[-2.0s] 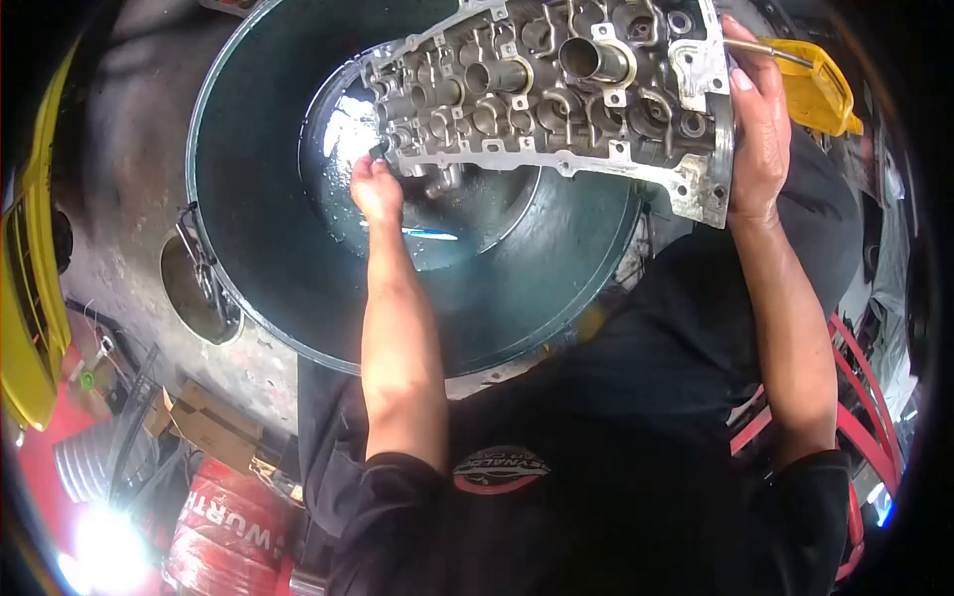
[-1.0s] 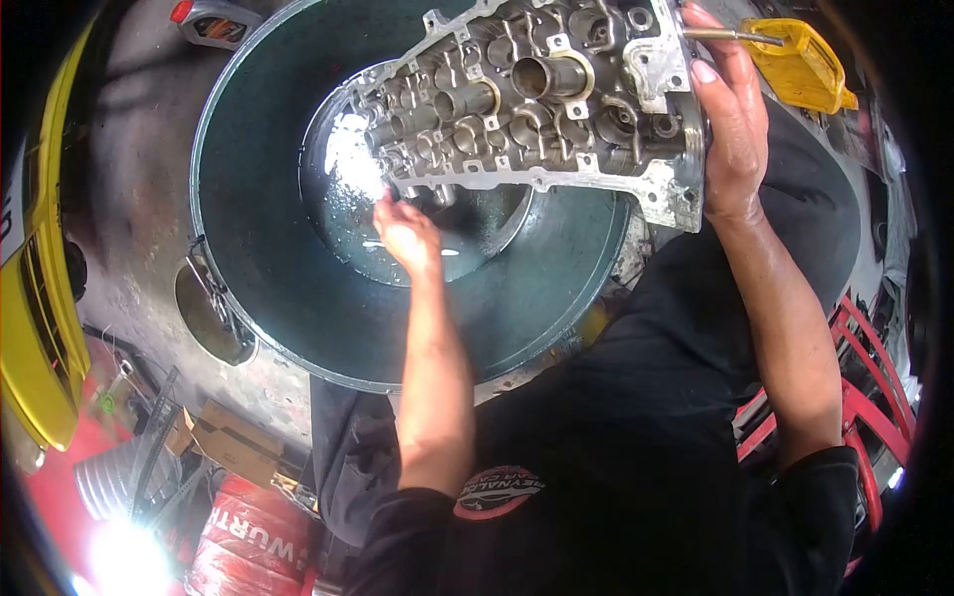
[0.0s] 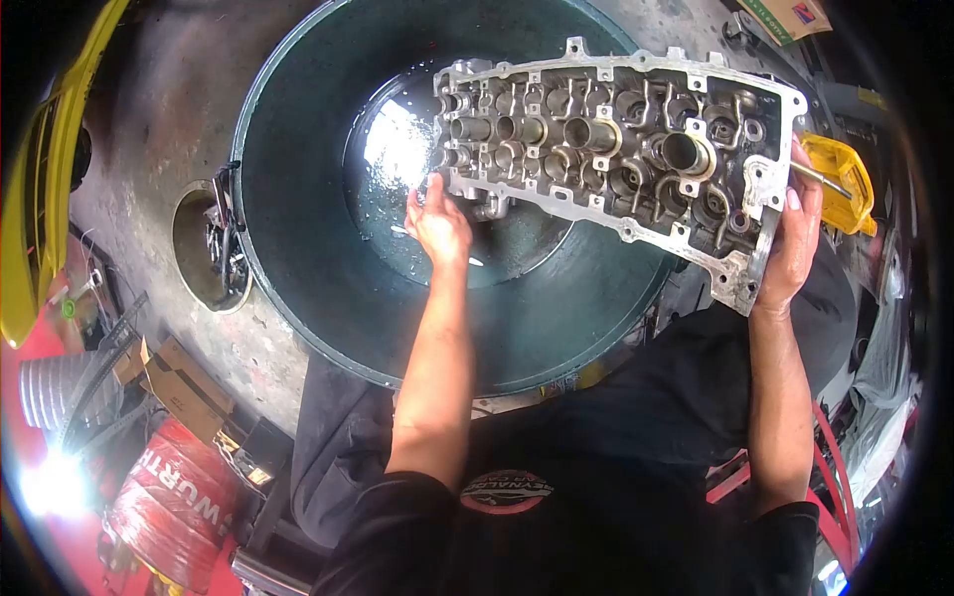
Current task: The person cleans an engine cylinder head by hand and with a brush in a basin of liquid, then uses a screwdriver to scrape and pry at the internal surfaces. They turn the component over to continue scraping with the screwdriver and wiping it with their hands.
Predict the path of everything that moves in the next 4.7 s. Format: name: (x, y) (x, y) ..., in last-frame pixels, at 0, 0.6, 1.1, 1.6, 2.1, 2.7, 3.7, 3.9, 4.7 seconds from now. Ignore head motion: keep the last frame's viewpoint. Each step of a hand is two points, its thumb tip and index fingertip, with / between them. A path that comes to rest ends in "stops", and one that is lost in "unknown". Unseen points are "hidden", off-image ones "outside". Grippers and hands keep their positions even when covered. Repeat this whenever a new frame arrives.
small piece of sandpaper: hidden hidden (426, 72) (401, 190) hidden hidden hidden hidden hidden
left hand: (442, 202)/(434, 179) (437, 211)/(436, 185) (422, 82)/(423, 66) (402, 188)/(392, 180) (432, 189)/(432, 177) (431, 185)/(433, 176) (450, 182)/(451, 172) (461, 196)/(463, 186) (462, 189)/(465, 176)
right hand: (794, 195)/(790, 140) (795, 200)/(792, 142) (793, 209)/(800, 159) (792, 194)/(788, 140) (791, 193)/(787, 140) (794, 195)/(789, 139) (792, 203)/(791, 148) (792, 179)/(790, 129) (788, 188)/(790, 142)

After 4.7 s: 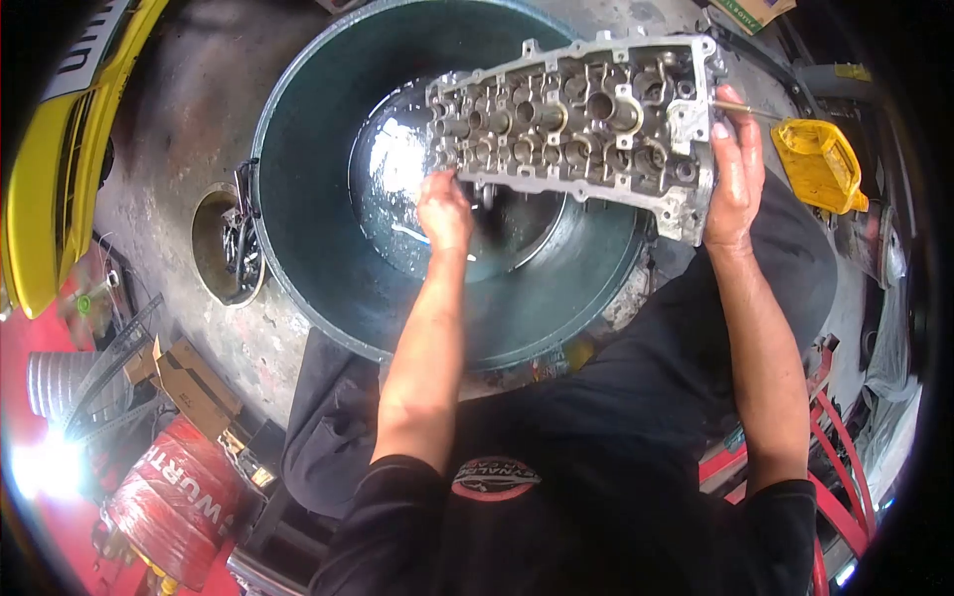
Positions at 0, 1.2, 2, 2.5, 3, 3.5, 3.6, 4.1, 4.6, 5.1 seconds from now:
aluminium engine cylinder head: (569, 125) (578, 122) (578, 121) (577, 122) (583, 123) (588, 123) (585, 121) (604, 117) (630, 118) (631, 118)
small piece of sandpaper: hidden hidden hidden hidden (533, 209) (564, 218) (562, 222) (538, 163) (556, 162) (556, 173)
left hand: (449, 181)/(451, 170) (491, 190)/(495, 173) (532, 206)/(539, 189) (546, 206)/(556, 186) (525, 211)/(538, 172) (561, 204)/(568, 180) (566, 199)/(565, 185) (553, 165)/(540, 147) (565, 167)/(561, 135) (560, 180)/(556, 155)

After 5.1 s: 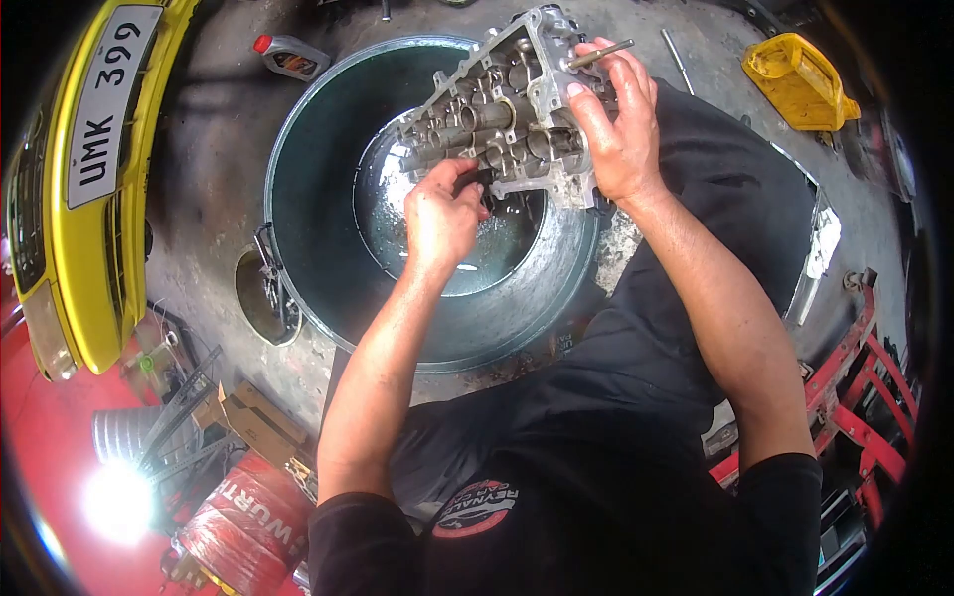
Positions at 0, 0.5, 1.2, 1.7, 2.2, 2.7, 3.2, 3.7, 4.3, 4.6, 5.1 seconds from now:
aluminium engine cylinder head: (495, 116) (497, 117) (494, 118) (473, 134) (471, 140) (472, 137) stops
small piece of sandpaper: (474, 182) (474, 176) (431, 186) (476, 219) (450, 169) (468, 177) (488, 185) (507, 193) (504, 188) (518, 184) (521, 179)
left hand: (476, 186)/(472, 166) (479, 185)/(474, 163) (441, 195)/(430, 169) (476, 217)/(483, 189) (455, 176)/(450, 159) (440, 207)/(431, 189) (451, 230)/(436, 208) (510, 224)/(490, 187) (520, 221)/(498, 189) (536, 223)/(509, 190) (536, 216)/(509, 184)
right hand: (570, 91)/(583, 58) (569, 90)/(583, 56) (572, 86)/(580, 54) (576, 84)/(580, 52) (578, 83)/(580, 49) stops

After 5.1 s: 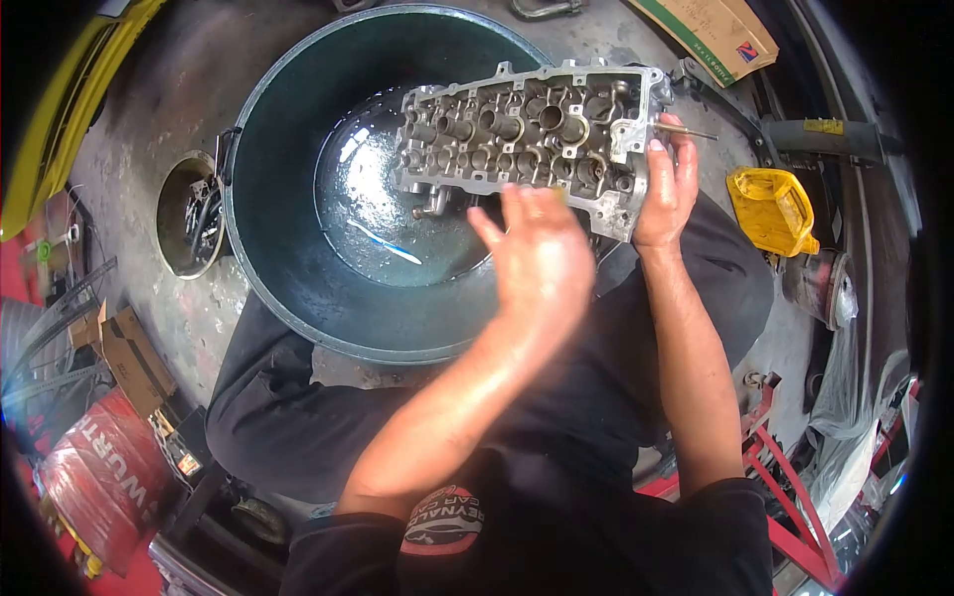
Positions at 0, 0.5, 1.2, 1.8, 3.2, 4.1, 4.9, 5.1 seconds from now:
small piece of sandpaper: (559, 194) (577, 195) (524, 198) (592, 196) (525, 188) hidden (521, 195) (511, 194)
left hand: (559, 232)/(543, 192) (570, 235)/(568, 198) (516, 228)/(513, 195) (598, 245)/(590, 203) (519, 226)/(522, 190) (394, 107)/(394, 105) (519, 232)/(517, 193) (498, 223)/(500, 185)
right hand: (654, 145)/(662, 119) (654, 145)/(663, 120) (656, 147)/(661, 120) (656, 145)/(661, 117) (663, 148)/(663, 121) (676, 171)/(691, 142) (654, 141)/(662, 115) (652, 138)/(659, 113)

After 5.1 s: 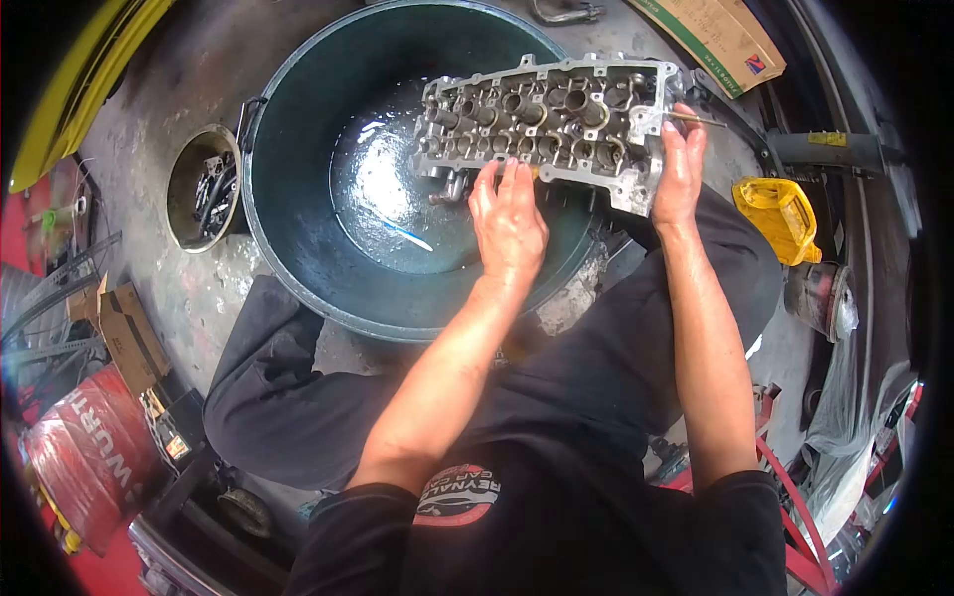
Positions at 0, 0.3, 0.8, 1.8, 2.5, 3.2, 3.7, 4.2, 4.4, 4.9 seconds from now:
aluminium engine cylinder head: (546, 124) (545, 121) (546, 115) (534, 118) (536, 124) (537, 120) (536, 133) (536, 117) (529, 117) (540, 86)
small piece of sandpaper: (532, 173) (557, 182) (579, 187) hidden (646, 225) (654, 215) (475, 225) (445, 244) (445, 254) hidden
left hand: (518, 201)/(522, 163) (545, 203)/(546, 169) (552, 216)/(568, 175) (558, 220)/(558, 169) (627, 243)/(643, 207) (629, 240)/(647, 201) (470, 238)/(469, 210) (453, 247)/(454, 238) (457, 258)/(464, 256) (442, 257)/(432, 257)
right hand: (666, 125)/(673, 106) (666, 122)/(671, 107) (666, 108)/(673, 103) (664, 123)/(661, 119) (665, 125)/(662, 122) (670, 127)/(667, 125) (670, 141)/(670, 133) (635, 221)/(657, 215) (643, 226)/(644, 225) (631, 223)/(638, 212)

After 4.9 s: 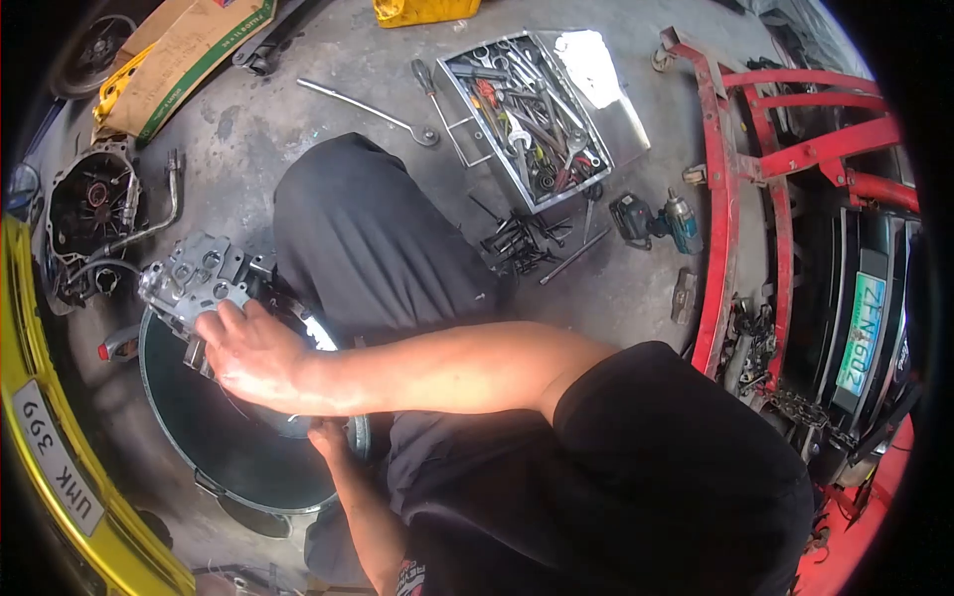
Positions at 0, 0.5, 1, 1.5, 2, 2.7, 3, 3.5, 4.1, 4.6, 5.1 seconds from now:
aluminium engine cylinder head: (201, 291) (189, 297) (200, 290) (227, 319) stops
small piece of sandpaper: hidden hidden hidden (341, 415) (333, 407) (325, 411) (321, 413) (313, 417) stops
flat screwdriver with black and yellow handle: hidden (378, 181) (378, 181) (378, 181) (395, 186) (308, 380) (268, 433) (294, 420) stops
left hand: (327, 404)/(329, 405) (332, 405)/(335, 406) (325, 400)/(329, 396) (336, 414)/(335, 407) (332, 403)/(332, 402) (301, 454)/(256, 446) (290, 480)/(280, 477) (307, 445)/(316, 444) (307, 443)/(314, 445) (317, 440)/(325, 445) (309, 439)/(316, 443)
right hand: (239, 369)/(237, 348) (236, 372)/(233, 352) (244, 435)/(239, 423) (440, 118)/(443, 129) (395, 207)/(398, 202) (314, 387)/(311, 369) (295, 467)/(283, 466) (317, 428)/(295, 424) (312, 419)/(293, 420) stops

